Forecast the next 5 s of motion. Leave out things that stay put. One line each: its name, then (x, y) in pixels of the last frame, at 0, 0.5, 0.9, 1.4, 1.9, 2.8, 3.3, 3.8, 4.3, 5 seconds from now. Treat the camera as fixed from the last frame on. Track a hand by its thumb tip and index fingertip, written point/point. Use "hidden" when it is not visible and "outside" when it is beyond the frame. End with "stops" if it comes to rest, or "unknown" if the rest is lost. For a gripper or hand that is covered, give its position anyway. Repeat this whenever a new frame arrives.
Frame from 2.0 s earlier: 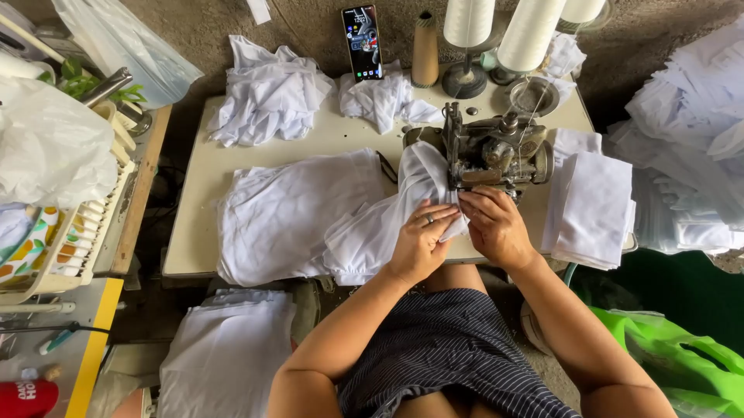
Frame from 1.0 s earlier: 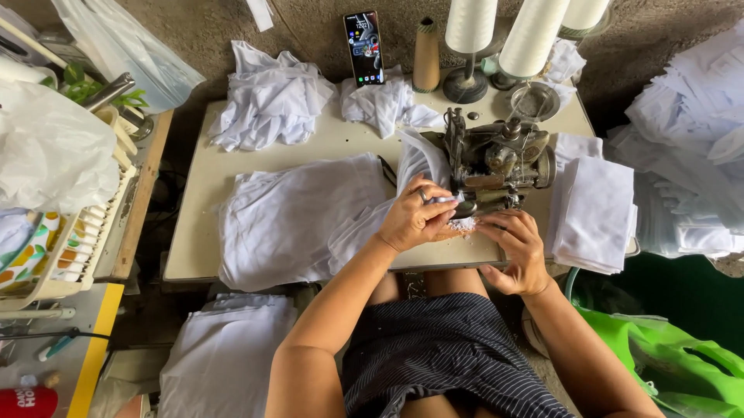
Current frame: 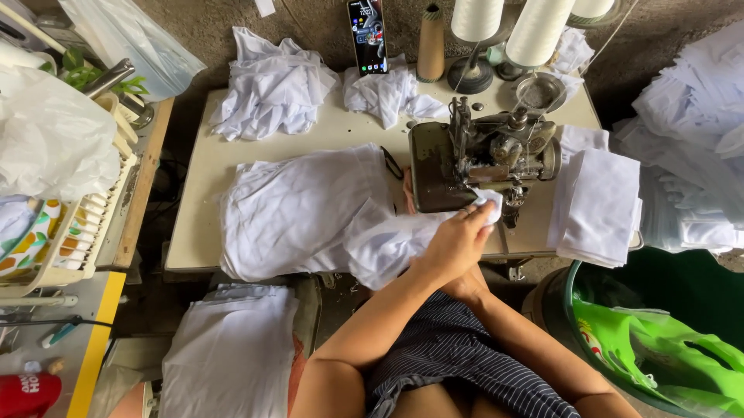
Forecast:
white fabric piece with sewn band: (401, 238) (418, 248) (281, 79) stops
white fabric panel: (302, 209) (302, 209) (302, 209) (290, 219) (288, 219) (291, 219) (287, 238) (308, 276) (375, 224) (377, 228)
left hand: (495, 230)/(498, 207) (401, 241)/(405, 217) (322, 137)/(297, 131) (362, 205)/(359, 210) (373, 224)/(368, 223) (361, 204)/(367, 207) (328, 212)/(336, 212) (229, 191)/(228, 191) (449, 182)/(439, 177) (481, 221)/(468, 186)
right hand: (421, 269)/(425, 254) (426, 267)/(425, 239) (426, 263)/(424, 246) (391, 237)/(391, 233) (370, 214)/(370, 222) (379, 213)/(380, 212) (370, 253)/(393, 198) (380, 273)/(370, 279) (426, 267)/(420, 258) (510, 253)/(510, 243)

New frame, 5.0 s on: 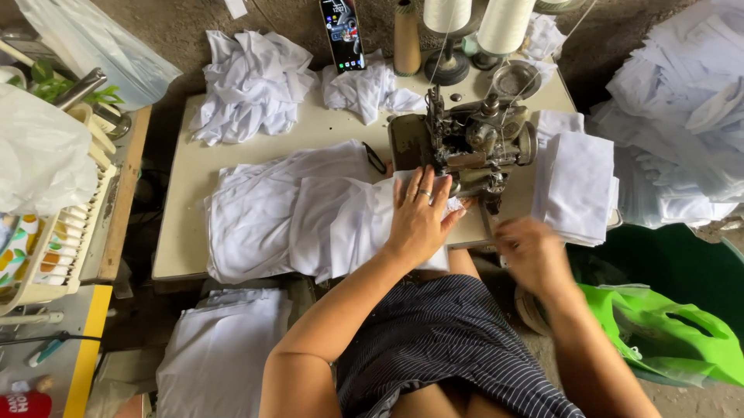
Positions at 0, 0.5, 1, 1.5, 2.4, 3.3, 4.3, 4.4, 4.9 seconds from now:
white fabric panel: (363, 225) (377, 230) (377, 230) (377, 230) (377, 230) (377, 230) (377, 230) (377, 230) (357, 234)
white fabric strip: (579, 186) (579, 186) (632, 184) (547, 210) (440, 224) (417, 225) (436, 241) (438, 240) (434, 251)
left hand: (464, 211)/(449, 177) (534, 223)/(534, 210) (548, 212)/(556, 211) (547, 215)/(550, 210) (398, 190)/(392, 191) (376, 172)/(377, 164) (425, 181)/(421, 170) (427, 179)/(421, 170) (456, 218)/(434, 184)
right hand: (495, 241)/(495, 231) (567, 218)/(566, 214) (671, 198)/(677, 193) (551, 210)/(556, 194) (480, 252)/(486, 252) (451, 277)/(458, 278) (444, 299)/(455, 313) (446, 298)/(458, 313) (435, 299)/(432, 281)

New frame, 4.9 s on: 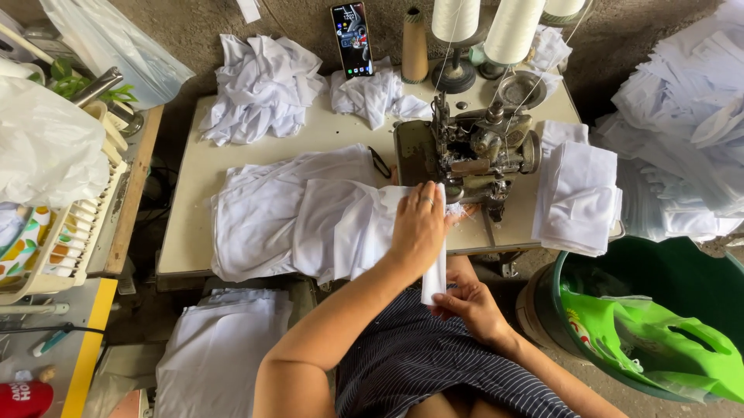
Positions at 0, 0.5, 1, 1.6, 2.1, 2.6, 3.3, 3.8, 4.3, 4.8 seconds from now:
white fabric panel: (360, 228) (359, 226) (359, 225) (363, 213) (366, 206) (365, 202) (356, 208) (346, 220) (350, 225) (339, 245)
white fabric strip: (436, 250) (444, 235) (442, 220) (432, 191) (423, 171) (417, 157) (409, 152) hidden hidden hidden
left hand: (458, 219)/(438, 185) (436, 219)/(454, 205) (441, 213)/(451, 200) (438, 213)/(448, 198) (435, 208)/(448, 199) (441, 202)/(445, 197) (437, 186)/(441, 182) (422, 205)/(422, 204) (442, 217)/(439, 206) (317, 203)/(327, 213)
right hand: (436, 299)/(434, 282) (447, 282)/(445, 266) (463, 210)/(447, 195) (458, 212)/(448, 207) (458, 213)/(447, 208) (456, 210)/(446, 207) (457, 261)/(455, 221) (442, 236)/(440, 229) (419, 235)/(424, 249) (404, 310)/(389, 288)

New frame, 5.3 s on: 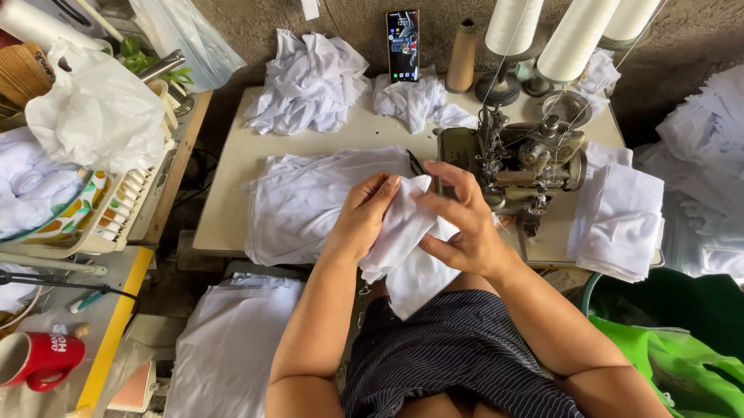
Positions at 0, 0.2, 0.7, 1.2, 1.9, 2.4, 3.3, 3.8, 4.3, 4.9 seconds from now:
white fabric panel: (407, 246) (413, 259) (419, 257) (400, 267) (388, 250) (406, 231) (421, 231) (404, 227) (413, 221) (419, 223)
white fabric strip: hidden hidden hidden (392, 246) (361, 221) (344, 208) (370, 205) (366, 215) stops
left hand: (397, 177)/(405, 194) (388, 178)/(393, 180) (394, 235)/(400, 229) (328, 243)/(331, 236) (294, 185)/(301, 198) (464, 180)/(444, 179) (450, 181)/(457, 179) (485, 226)/(482, 200) (500, 223)/(494, 193) (520, 241)/(524, 224)
right hand: (411, 232)/(413, 196) (417, 223)/(419, 215) (430, 239)/(431, 217) (444, 250)/(453, 248) (459, 248)/(464, 246) (442, 268)/(440, 267) (460, 263)/(456, 257) (462, 254)/(475, 232) (599, 237)/(618, 224) (727, 195)/(723, 204)

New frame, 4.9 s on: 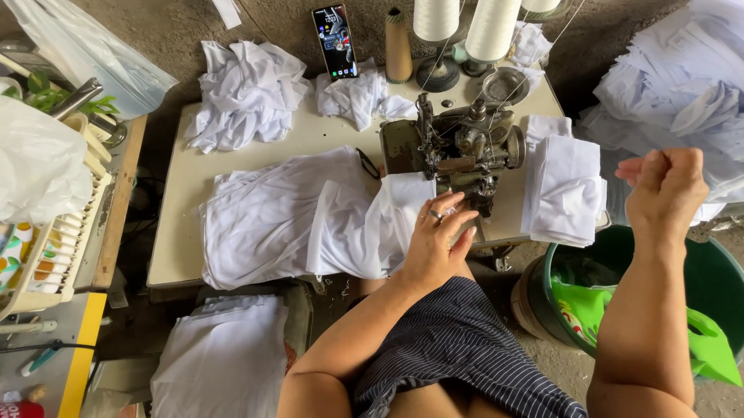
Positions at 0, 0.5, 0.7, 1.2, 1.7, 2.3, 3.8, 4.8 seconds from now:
white fabric strip: (570, 189) (570, 188) (599, 190) (606, 149) (604, 138) (592, 195) (411, 233) (415, 234)
left hand: (473, 230)/(474, 213) (473, 239)/(475, 227) (471, 240)/(474, 227) (476, 236)/(481, 221) (554, 238)/(560, 202) (561, 236)/(543, 182) (407, 221)/(416, 230) (387, 198)/(398, 206)
right hand: (659, 153)/(657, 163) (580, 197)/(580, 198) (658, 163)/(645, 161) (647, 101)/(640, 113) (658, 77)/(657, 82) (585, 168)/(577, 174) (434, 194)/(410, 184) (421, 213)/(421, 227)

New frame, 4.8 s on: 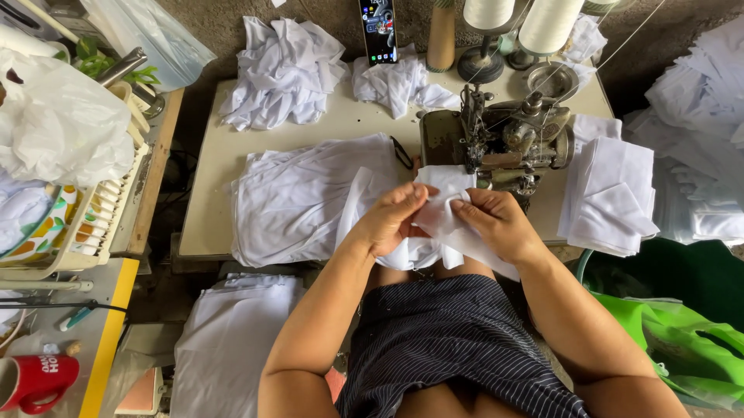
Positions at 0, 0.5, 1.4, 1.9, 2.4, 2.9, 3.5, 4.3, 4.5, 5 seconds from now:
white fabric panel: (370, 215) (370, 215) (370, 215) (370, 215) (370, 215) (370, 215) (370, 215) (397, 220) (396, 218) (402, 211)
white fabric strip: (453, 226) (448, 223) (447, 211) (463, 226) (452, 216) (458, 216) (461, 234) (459, 247) (465, 231) (473, 216)
left hand: (427, 187)/(435, 196) (454, 194)/(449, 190) (416, 161)/(418, 170) (431, 171)/(427, 181) (431, 162)/(432, 155) (450, 158)/(446, 152) (456, 175)/(453, 164) (484, 209)/(473, 178) (463, 201)/(474, 176) (467, 206)/(479, 189)
right hand: (459, 206)/(457, 220) (456, 231)/(450, 223) (477, 258)/(476, 255) (483, 288)/(482, 292) (477, 273)/(478, 276) (473, 280)/(473, 281) (469, 297)/(469, 298) (458, 290)/(461, 278) (463, 279)/(465, 271) (485, 202)/(475, 194)

